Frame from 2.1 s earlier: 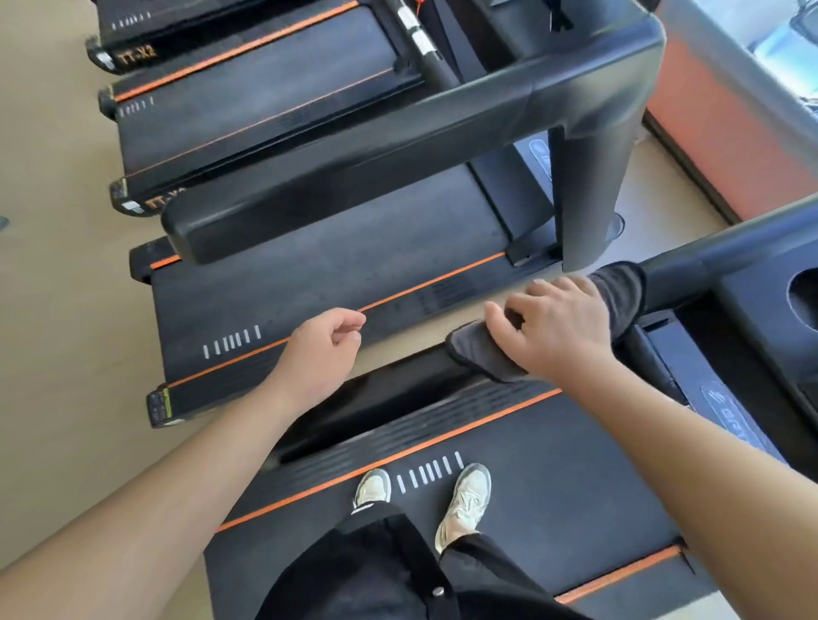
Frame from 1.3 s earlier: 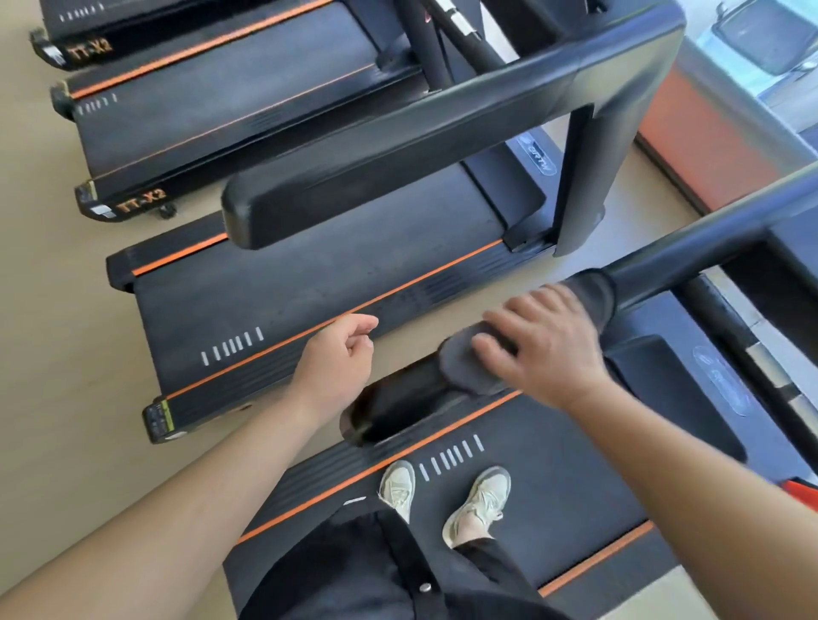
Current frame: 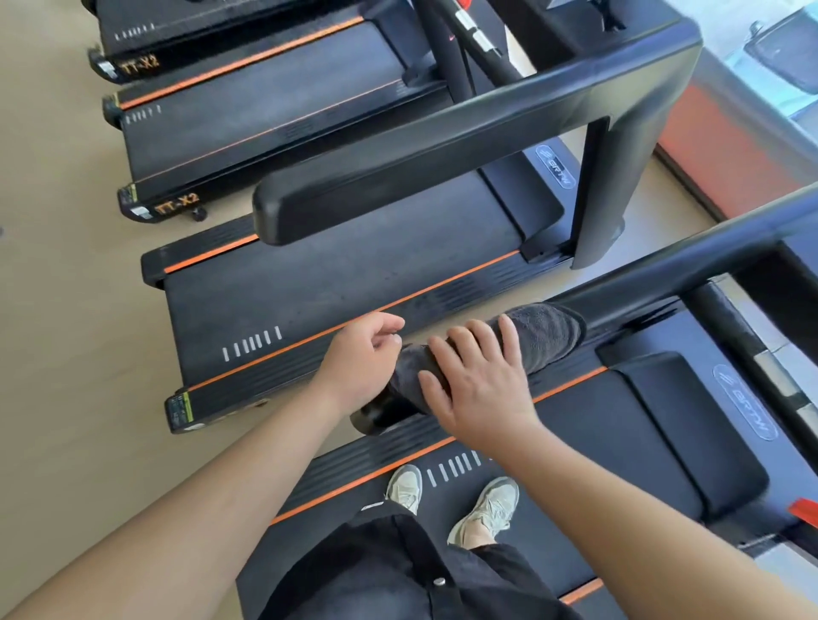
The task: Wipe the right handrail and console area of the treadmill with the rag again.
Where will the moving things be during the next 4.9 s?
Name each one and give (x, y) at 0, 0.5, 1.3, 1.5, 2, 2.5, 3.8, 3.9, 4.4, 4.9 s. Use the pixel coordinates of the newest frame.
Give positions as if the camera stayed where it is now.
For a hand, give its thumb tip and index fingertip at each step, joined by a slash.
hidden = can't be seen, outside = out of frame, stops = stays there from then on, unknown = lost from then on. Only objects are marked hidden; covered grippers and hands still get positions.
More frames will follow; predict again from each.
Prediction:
grey and maroon cleaning rag: (492, 352) (464, 360) (432, 373) (526, 331) (683, 268) (764, 250) (756, 329) (741, 325) (753, 332) (752, 352)
left hand: (390, 336)/(402, 321) (348, 389)/(365, 389) (508, 372)/(478, 308) (595, 333)/(547, 278) (708, 268)/(677, 237) outside/(794, 305) (787, 361)/(745, 352) (792, 360)/(759, 362) (785, 368)/(751, 349) outside/(788, 402)
right hand: (432, 367)/(447, 349) (418, 363)/(435, 352) (564, 350)/(557, 339) (703, 359)/(692, 346) outside outside outside outside outside outside

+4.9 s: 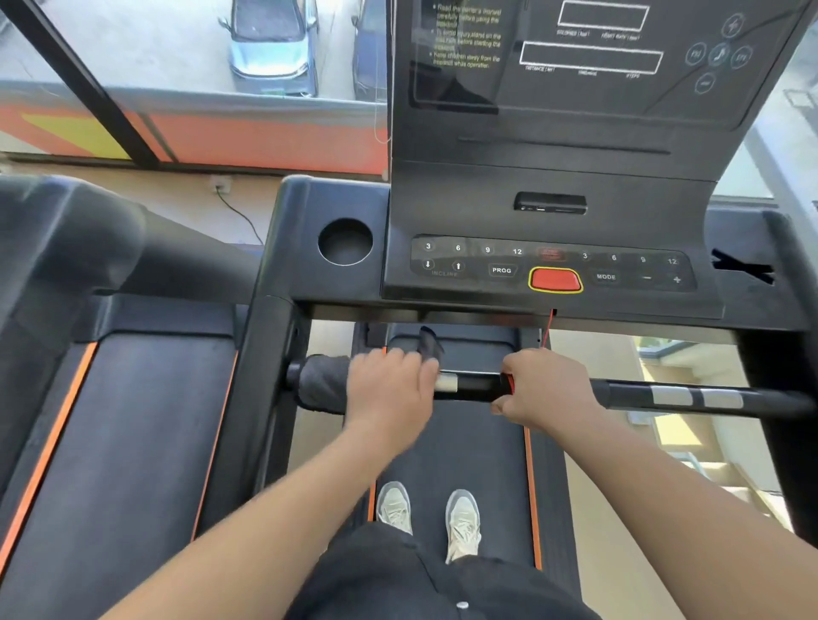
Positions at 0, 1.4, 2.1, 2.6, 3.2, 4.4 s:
grey and maroon cleaning rag: (360, 380) (444, 388) (489, 364) (575, 385) (581, 379) (585, 473)
left hand: (420, 373)/(411, 379) (496, 341)/(476, 361) (484, 325)/(484, 357) (618, 391)/(588, 392) (613, 419)/(588, 384) (585, 492)/(576, 455)
right hand: (495, 395)/(508, 380) (601, 415)/(610, 371) (609, 404)/(609, 380) (643, 417)/(650, 411) (637, 413)/(641, 404) (623, 399)/(623, 380)

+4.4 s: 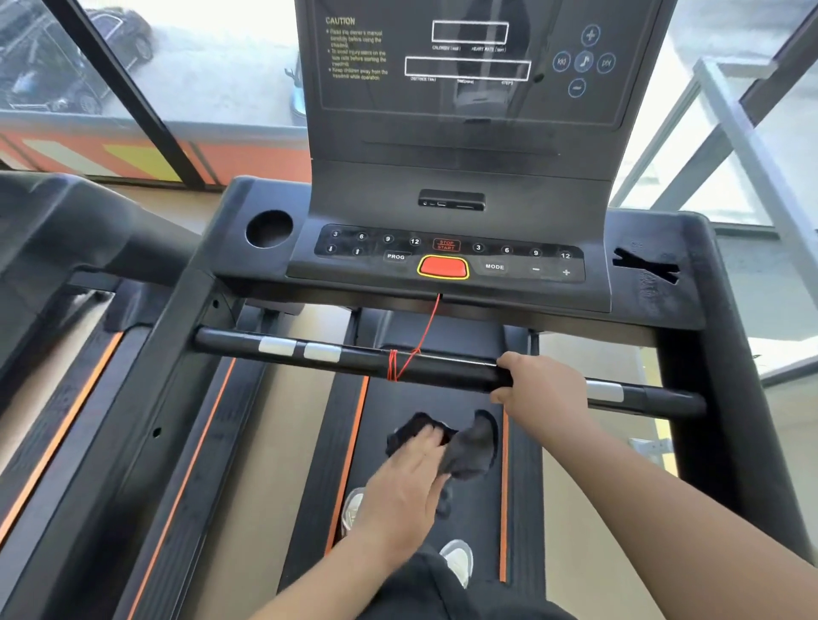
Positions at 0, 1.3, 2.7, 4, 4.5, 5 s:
grey and maroon cleaning rag: (447, 450) (434, 328) (549, 380) (652, 421) (665, 420) (615, 399)
left hand: (441, 467)/(445, 433) (422, 338)/(428, 324) (566, 423)/(571, 396) (682, 377)/(661, 389) (700, 384)/(674, 394) (633, 361)/(603, 374)
right hand: (498, 383)/(504, 366) (535, 403)/(558, 352) (674, 429)/(726, 387) (729, 436)/(766, 424) (731, 435)/(767, 423) (721, 436)/(762, 425)

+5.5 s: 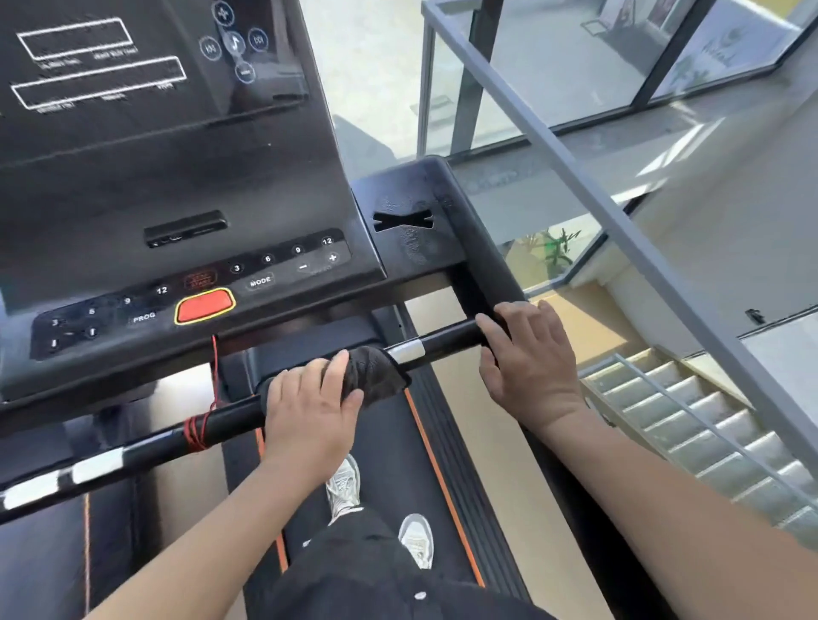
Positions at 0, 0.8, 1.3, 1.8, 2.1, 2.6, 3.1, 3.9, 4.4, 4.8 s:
grey and maroon cleaning rag: (343, 382) (467, 346) (438, 272) (448, 199) (434, 191) (406, 188) (405, 188) (412, 191) (413, 176) (406, 192)
left hand: (351, 395)/(334, 365) (488, 326)/(466, 314) (427, 252)/(445, 241) (423, 192)/(429, 183) (355, 232)/(342, 199) (353, 232)/(327, 208) (353, 237)/(328, 210) (363, 240)/(342, 210) stops
right hand: (491, 354)/(490, 318) (514, 325)/(505, 319) (476, 279)/(469, 280) (481, 168)/(450, 184) (406, 223)/(415, 192) (374, 195)/(379, 164) (373, 214)/(381, 186) (375, 212)/(377, 185) (387, 180)/(400, 151) (387, 237)/(380, 220)

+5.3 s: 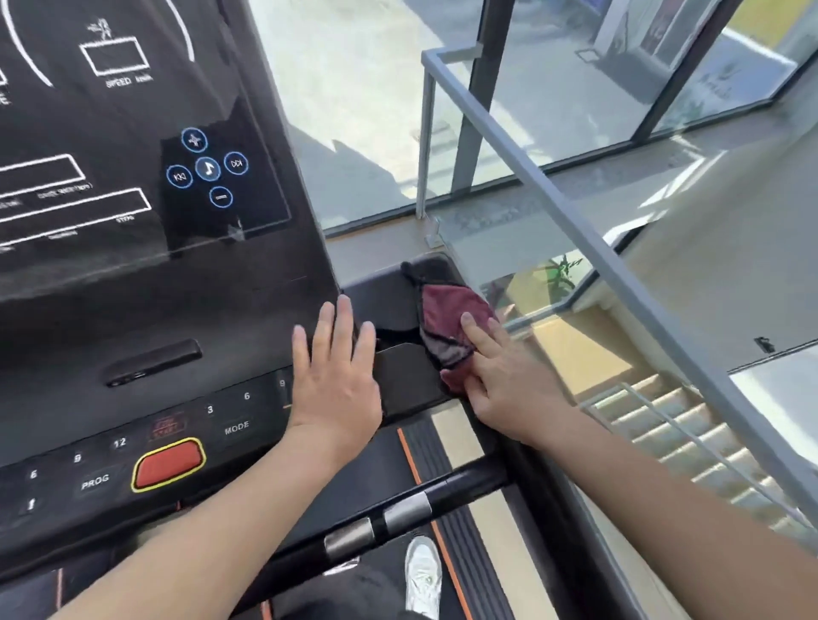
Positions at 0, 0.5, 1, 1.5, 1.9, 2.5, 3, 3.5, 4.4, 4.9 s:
grey and maroon cleaning rag: (454, 326) (475, 378) (528, 452) (575, 513) outside outside outside (611, 614) outside outside
left hand: (365, 376)/(363, 328) (517, 367)/(512, 344) (569, 516)/(562, 458) (618, 569)/(596, 534) outside outside outside (650, 613)/(637, 568) outside outside
right hand: (466, 374)/(455, 349) (633, 500)/(625, 525) outside outside outside outside outside outside outside outside

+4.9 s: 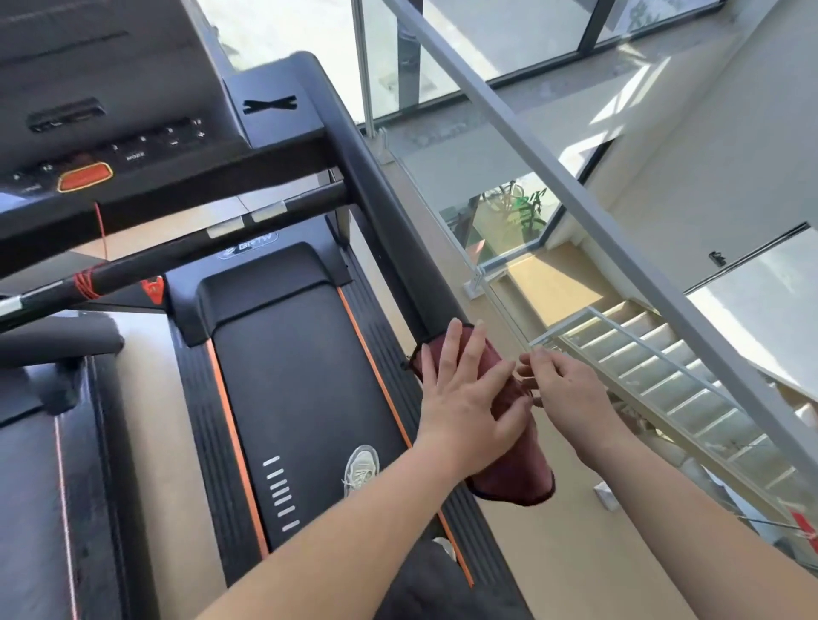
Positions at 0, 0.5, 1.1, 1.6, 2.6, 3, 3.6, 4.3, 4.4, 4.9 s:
grey and maroon cleaning rag: (486, 415) (390, 230) (436, 306) (482, 426) (377, 232) (436, 343) (464, 399) (370, 218) (367, 211) (375, 230)
left hand: (525, 403)/(515, 367) (403, 191)/(408, 208) (474, 287)/(450, 299) (454, 394)/(470, 391) (332, 276)/(351, 265) (402, 346)/(413, 346) (395, 312)/(405, 305) (276, 203)/(280, 195) (269, 204)/(273, 202) (269, 257)/(278, 239)
right hand: (534, 347)/(516, 369) (459, 255)/(449, 262) (513, 292)/(506, 315) (475, 379)/(478, 371) (344, 203)/(364, 154) (396, 319)/(417, 254) (427, 357)/(447, 303) (339, 173)/(363, 141) (333, 162)/(357, 132) (360, 174)/(367, 167)

